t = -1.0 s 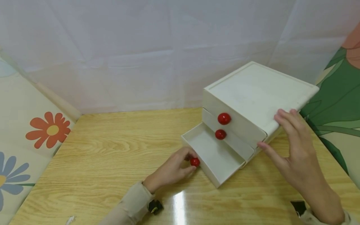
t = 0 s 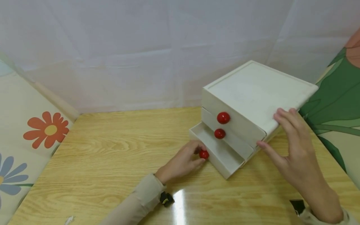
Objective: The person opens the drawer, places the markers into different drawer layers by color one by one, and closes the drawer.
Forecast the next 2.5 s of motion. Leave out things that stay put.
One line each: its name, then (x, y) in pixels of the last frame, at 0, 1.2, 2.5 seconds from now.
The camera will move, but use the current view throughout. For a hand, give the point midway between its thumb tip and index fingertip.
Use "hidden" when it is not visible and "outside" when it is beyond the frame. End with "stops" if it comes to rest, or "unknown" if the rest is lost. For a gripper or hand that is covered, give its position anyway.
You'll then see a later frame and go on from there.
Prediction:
white drawer with red knob: (208, 153) (216, 146) (219, 145)
left hand: (209, 157) (219, 150) (216, 143)

